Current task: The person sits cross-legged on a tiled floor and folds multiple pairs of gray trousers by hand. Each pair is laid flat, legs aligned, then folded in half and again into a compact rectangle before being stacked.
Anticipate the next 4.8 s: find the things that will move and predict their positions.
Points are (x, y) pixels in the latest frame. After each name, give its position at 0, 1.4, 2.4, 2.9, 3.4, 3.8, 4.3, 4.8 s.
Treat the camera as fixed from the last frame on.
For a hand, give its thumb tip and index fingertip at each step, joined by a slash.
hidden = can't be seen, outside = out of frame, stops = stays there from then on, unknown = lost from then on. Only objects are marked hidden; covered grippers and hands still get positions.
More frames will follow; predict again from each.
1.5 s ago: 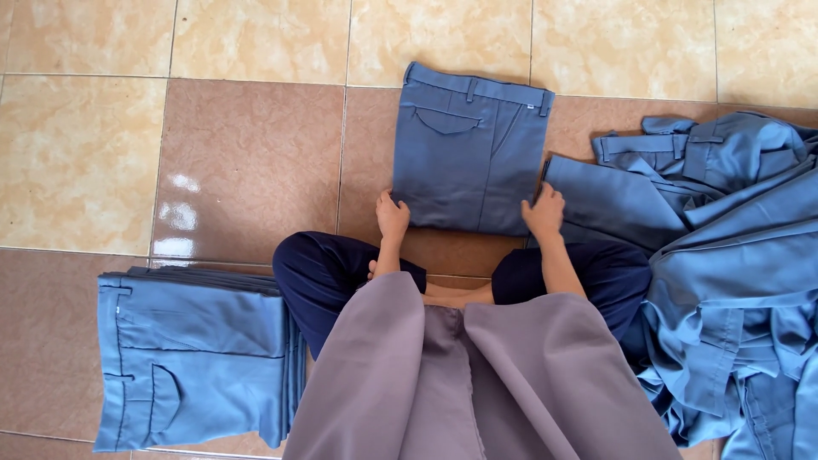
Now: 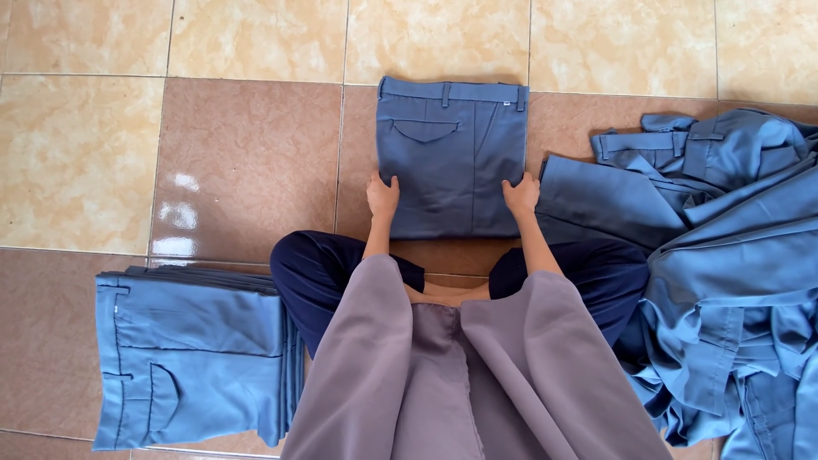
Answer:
folded blue-gray trousers: (451, 160) (469, 164) (275, 233) (159, 357) (206, 347) stops
left hand: (393, 177)/(377, 172) (404, 147)/(398, 155) (161, 335)/(185, 307) outside (192, 431)/(190, 432) (172, 427)/(168, 426) (117, 439)/(139, 433) (138, 434)/(130, 459)
right hand: (503, 179)/(522, 175) (527, 155)/(537, 155) (320, 203)/(321, 182) (130, 331)/(131, 311) (234, 304)/(222, 276) (230, 300)/(212, 285) (211, 319)/(227, 292) (214, 315)/(218, 291)

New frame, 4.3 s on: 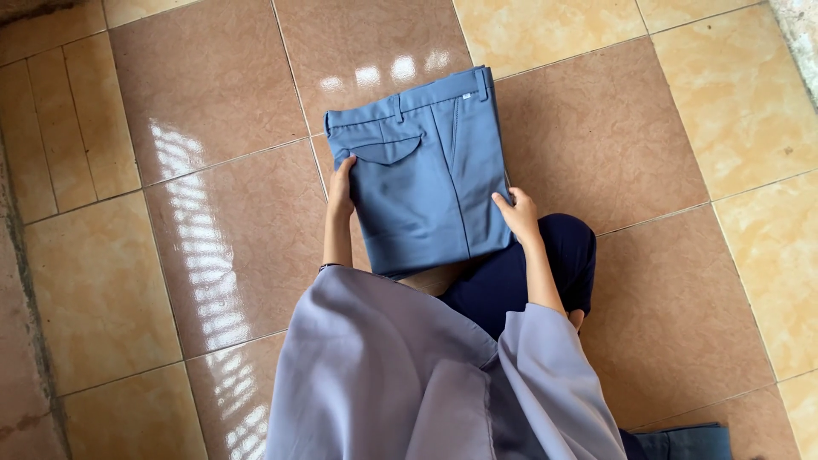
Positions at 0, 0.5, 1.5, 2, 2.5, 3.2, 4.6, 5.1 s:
left hand: (356, 150)/(348, 156) (359, 162)/(333, 162) (426, 195)/(402, 171) (441, 190)/(421, 166) (589, 204)/(581, 169) (781, 412)/(800, 377) outside outside

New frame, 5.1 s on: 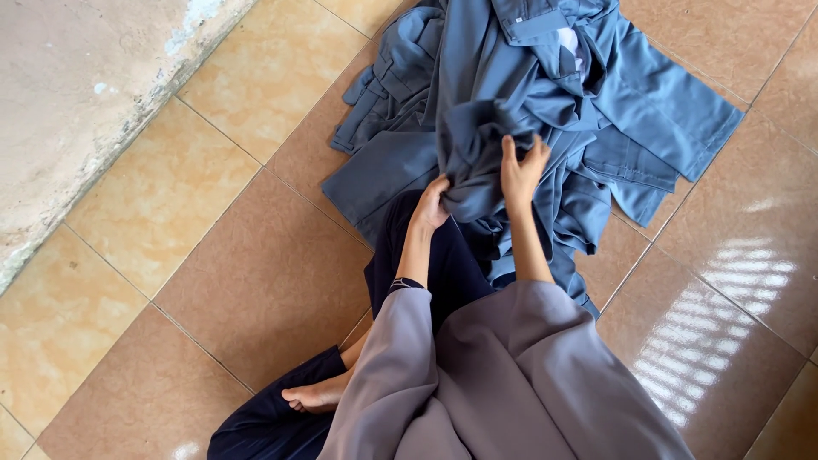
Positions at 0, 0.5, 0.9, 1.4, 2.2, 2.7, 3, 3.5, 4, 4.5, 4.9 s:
loose blue-gray trousers: (486, 160) (485, 178) (500, 206) (498, 184) (403, 164) (212, 255) (236, 296) (262, 280) (276, 287) (276, 292) (270, 293)
left hand: (455, 182)/(459, 168) (423, 162)/(445, 161) (467, 179)/(449, 172) (457, 182)/(447, 168) (376, 198)/(348, 180) (240, 305)/(229, 295) (222, 346)/(188, 380) (260, 325)/(254, 323) (283, 344)/(281, 341) (268, 278)/(248, 294) (286, 295)/(277, 294)
right hand: (508, 138)/(525, 134) (516, 128)/(512, 126) (518, 240)/(514, 234) (535, 183)/(543, 167) (419, 144)/(414, 148) (200, 262)/(193, 258) (248, 290)/(232, 252) (301, 271)/(299, 265) (304, 290)/(332, 285) (309, 304)/(333, 294) (238, 315)/(222, 282)

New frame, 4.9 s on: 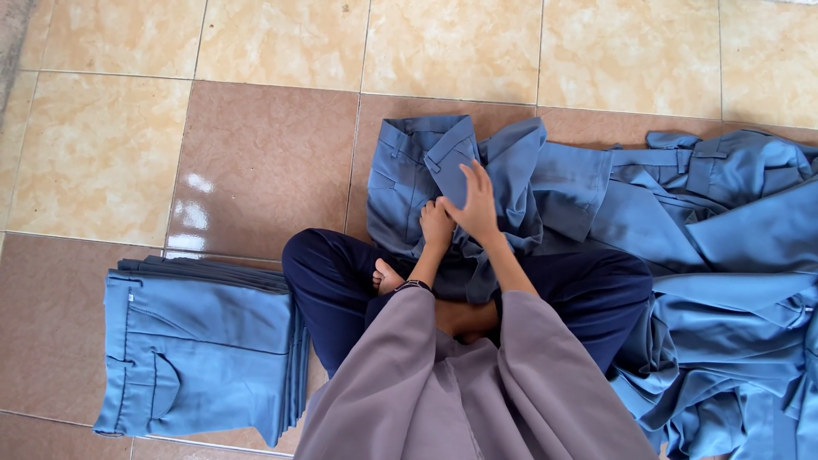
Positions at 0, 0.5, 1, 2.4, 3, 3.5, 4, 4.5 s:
loose blue-gray trousers: (455, 202) (459, 204) (461, 208) (432, 207) (406, 188) (396, 182) (399, 189) (413, 179)
left hand: (447, 210)/(441, 201) (413, 212)/(404, 198) (443, 182)/(422, 181) (414, 105)/(403, 133) (331, 89)/(337, 98) (285, 91)/(282, 84) (289, 94)/(286, 86) (292, 103)/(292, 101)
right hand: (441, 195)/(461, 164) (522, 181)/(523, 189) (518, 194)/(525, 190) (415, 161)/(414, 126) (460, 208)/(455, 203) (471, 211)/(477, 199) (437, 250)/(454, 233) (477, 220)/(484, 197)

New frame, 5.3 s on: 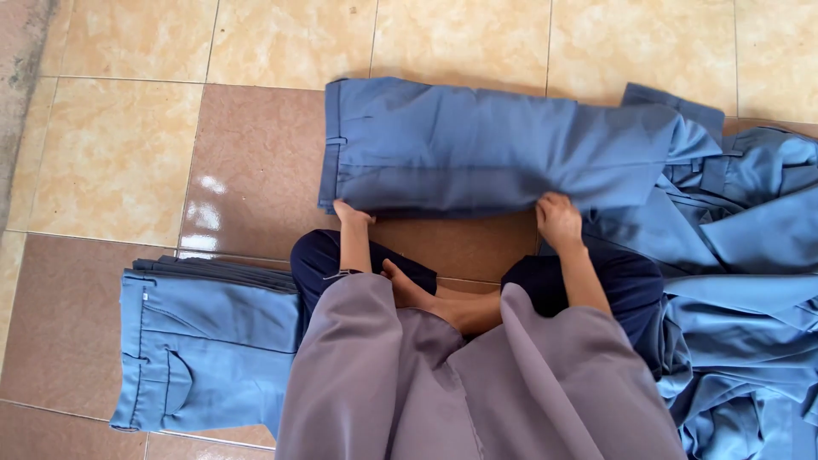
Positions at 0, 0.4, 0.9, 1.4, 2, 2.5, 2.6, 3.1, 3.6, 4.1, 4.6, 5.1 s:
loose blue-gray trousers: (498, 147) (497, 149) (476, 151) (476, 151) (452, 150) (434, 148) (434, 145) (431, 153) (424, 167) (425, 168) (382, 158) (388, 159)
left hand: (338, 193)/(350, 207) (348, 190)/(345, 201) (322, 172)/(285, 179) (456, 213)/(460, 201) (386, 179)/(396, 164) (358, 175)/(366, 162) (357, 174)/(364, 161) (326, 182)/(328, 172) (366, 192)/(366, 170) (414, 214)/(396, 180) (389, 205)/(378, 178) (401, 206)/(387, 183)
right hand: (537, 206)/(540, 204) (540, 209)/(542, 205) (539, 210)/(538, 200) (546, 200)/(541, 192) (552, 202)/(580, 176) (544, 190)/(569, 171) (559, 175)/(580, 158) (537, 182)/(548, 167) (535, 217)/(536, 209) (525, 225)/(536, 185) (540, 200)/(556, 179) (574, 212)/(571, 181)

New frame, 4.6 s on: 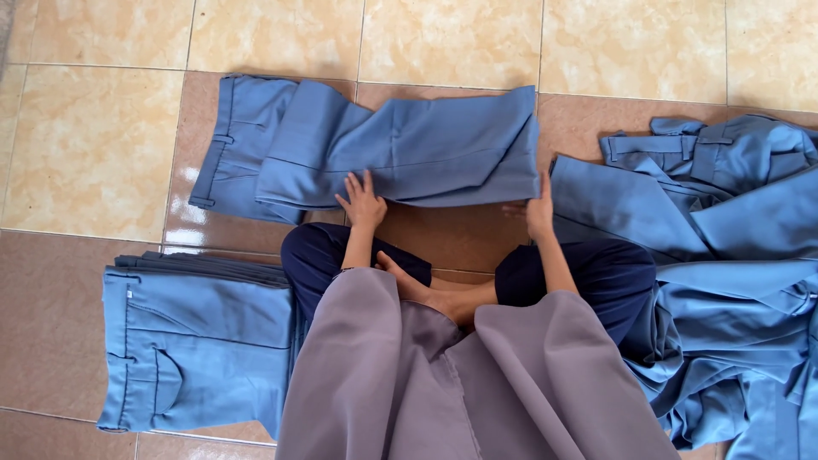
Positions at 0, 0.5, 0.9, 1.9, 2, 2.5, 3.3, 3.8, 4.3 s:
loose blue-gray trousers: (371, 149) (376, 151) (375, 149) (376, 153) (376, 153) (378, 154) (377, 154) (403, 154) (396, 162)
left hand: (378, 198)/(367, 170) (390, 199)/(376, 175) (399, 207)/(375, 173) (403, 206)/(377, 174) (402, 207)/(377, 174) (396, 209)/(392, 206) (397, 216)/(395, 211) (399, 196)/(393, 185) (407, 206)/(402, 195)
right hand: (530, 191)/(546, 170) (564, 204)/(561, 172) (488, 170)/(479, 179) (522, 199)/(547, 198) (530, 194)/(548, 194) (549, 198)/(562, 199) (546, 188)/(558, 197) (631, 177)/(632, 184) (533, 190)/(542, 173)

